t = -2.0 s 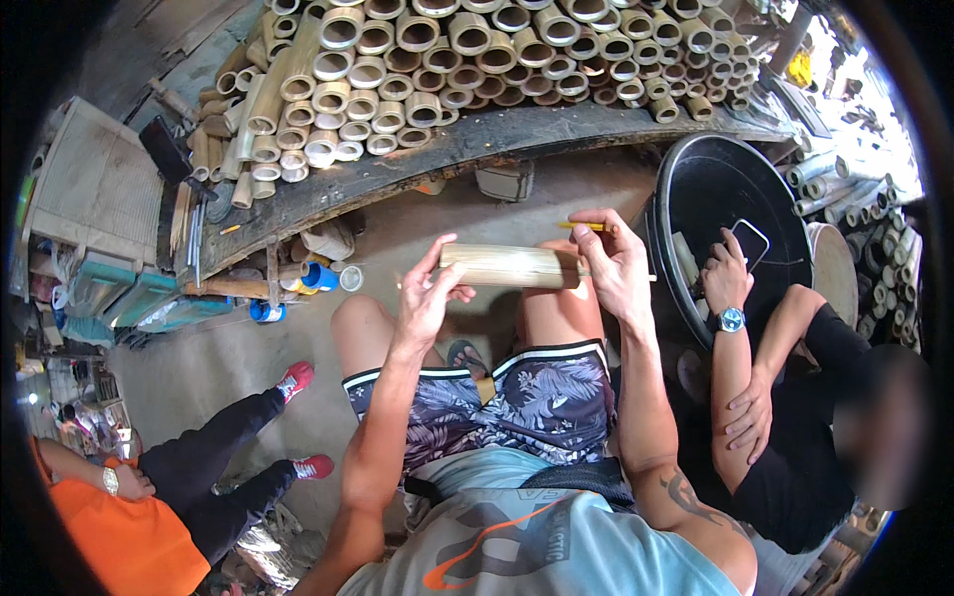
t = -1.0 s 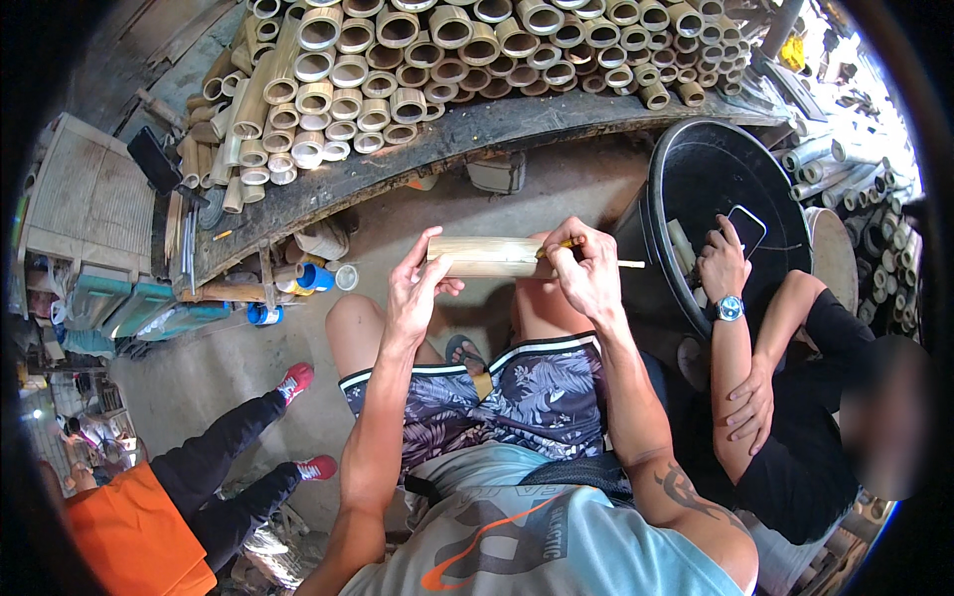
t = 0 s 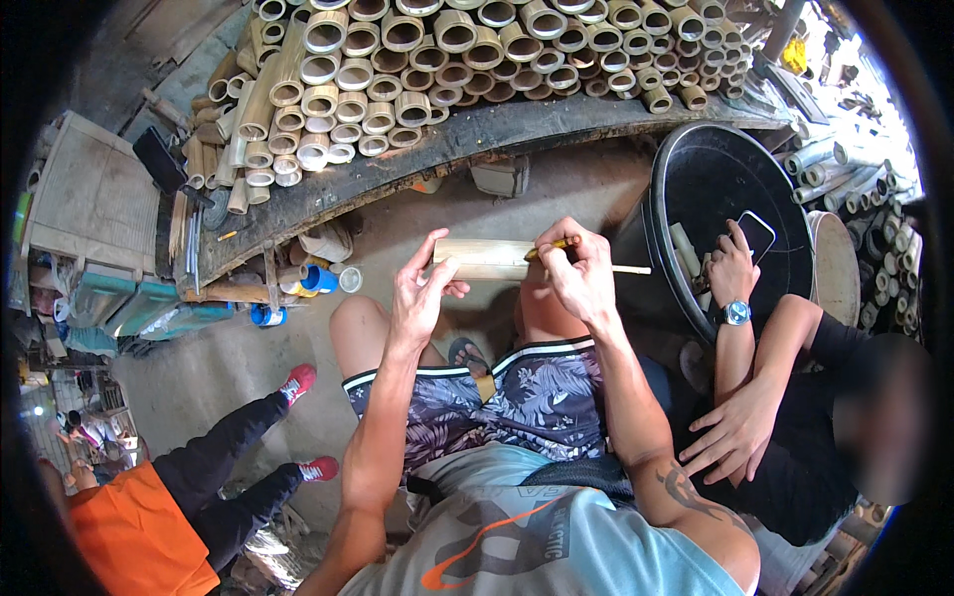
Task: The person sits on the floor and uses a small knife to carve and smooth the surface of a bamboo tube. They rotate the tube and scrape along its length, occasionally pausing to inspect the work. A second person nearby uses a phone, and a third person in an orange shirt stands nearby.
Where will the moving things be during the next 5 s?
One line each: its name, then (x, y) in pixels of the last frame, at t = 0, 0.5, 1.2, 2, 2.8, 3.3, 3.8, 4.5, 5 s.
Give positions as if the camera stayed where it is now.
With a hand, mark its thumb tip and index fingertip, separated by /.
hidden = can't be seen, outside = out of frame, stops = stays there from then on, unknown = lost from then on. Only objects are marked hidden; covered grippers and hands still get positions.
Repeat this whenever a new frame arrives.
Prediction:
short bamboo tube: (495, 259) (495, 258) (492, 259) (488, 261) (513, 257) (516, 255) (524, 253) (514, 248) (511, 252)
thin bamboo strip: (535, 265) (529, 266) (518, 269) (517, 270) (514, 263) (518, 250) (446, 149) (394, 212) (525, 256)
small yellow pencil-like tool: (549, 247) (542, 249) (526, 249) (517, 247) (596, 248) (604, 246) (612, 152) (487, 178) (615, 246)
left hand: (451, 261)/(446, 232) (454, 260)/(447, 231) (453, 263)/(450, 233) (456, 264)/(452, 234) (463, 262)/(454, 231) (464, 264)/(456, 225) (482, 260)/(467, 217) (482, 254)/(467, 213) (463, 262)/(449, 221)
right hand: (546, 250)/(542, 249) (538, 251)/(533, 249) (524, 250)/(520, 250) (515, 244)/(509, 239) (582, 256)/(585, 244) (589, 254)/(591, 247) (546, 157)/(556, 147) (468, 197)/(467, 178) (596, 256)/(599, 244)

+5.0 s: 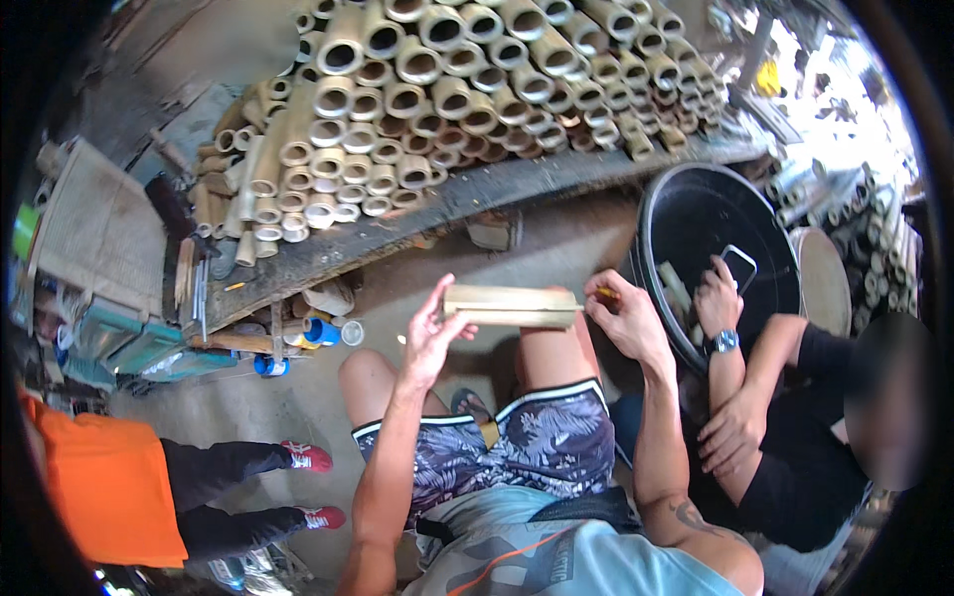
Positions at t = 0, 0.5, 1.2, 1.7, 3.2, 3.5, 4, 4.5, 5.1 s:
small yellow pencil-like tool: (605, 294) (594, 304) stops

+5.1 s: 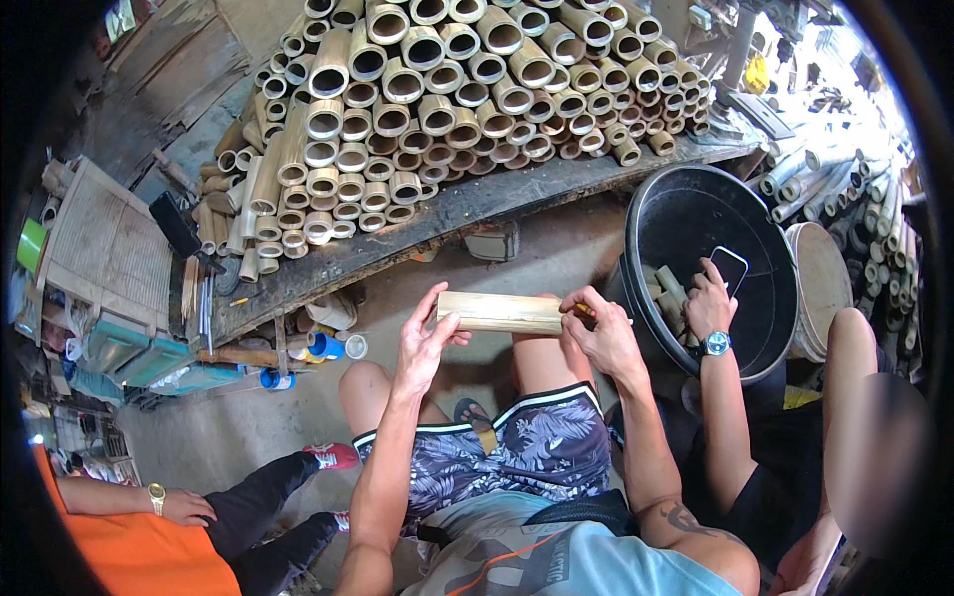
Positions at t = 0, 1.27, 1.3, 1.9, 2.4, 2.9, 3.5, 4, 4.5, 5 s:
short bamboo tube: (499, 313) (508, 309) (508, 309) (509, 308) (506, 310) (426, 359) (453, 356) (432, 323) (240, 155) (274, 148)
thin bamboo strip: (522, 320) (519, 316) (519, 316) (519, 315) (514, 317) (438, 360) (461, 360) (466, 298) (680, 265) (429, 257)
small yellow pencil-like tool: (581, 308) (592, 307) (592, 306) (593, 305) (587, 305) (497, 327) (531, 336) (575, 298) hidden hidden
left hand: (455, 316)/(446, 286) (465, 314)/(455, 282) (465, 314)/(456, 282) (465, 314)/(456, 281) (461, 321)/(450, 289) (390, 377)/(378, 352) (417, 372)/(407, 342) (391, 361)/(367, 327) (235, 188)/(210, 195) (279, 165)/(253, 173)
right hand: (569, 317)/(570, 306) (575, 314)/(576, 305) (575, 314)/(576, 305) (575, 314)/(576, 304) (568, 312)/(569, 301) (490, 341)/(487, 327) (523, 352)/(520, 336) (545, 309)/(554, 298) (704, 277)/(702, 265) (485, 267)/(474, 255)

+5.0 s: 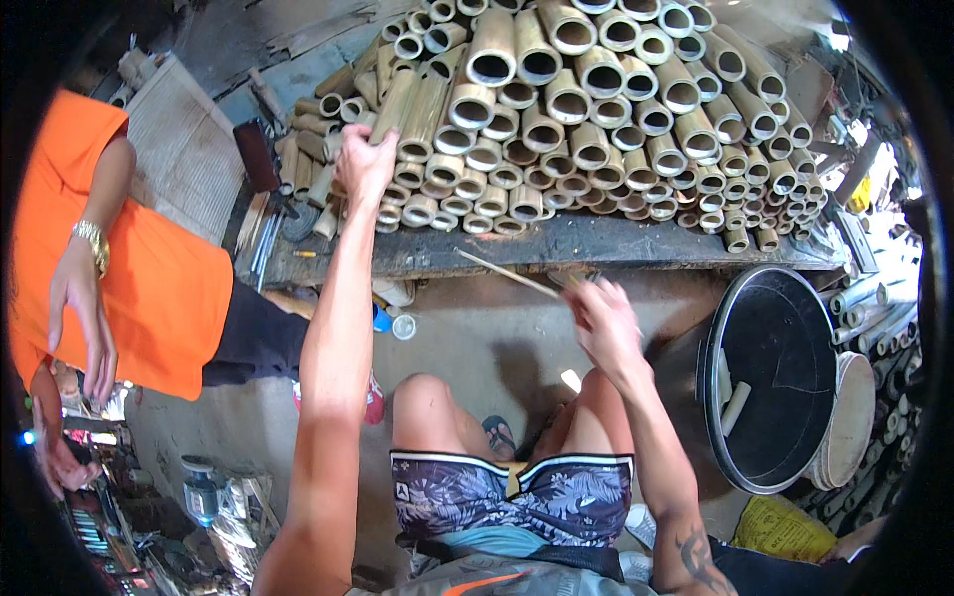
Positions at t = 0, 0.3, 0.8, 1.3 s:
thin bamboo strip: (529, 283) (459, 245) (461, 241) (456, 250)
left hand: (394, 130)/(361, 128) (410, 212)/(408, 205) (449, 245)/(441, 234) (439, 263)/(427, 242)
right hand: (580, 312)/(575, 297) (494, 264)/(486, 251) (480, 255)/(480, 248) (475, 260)/(478, 253)

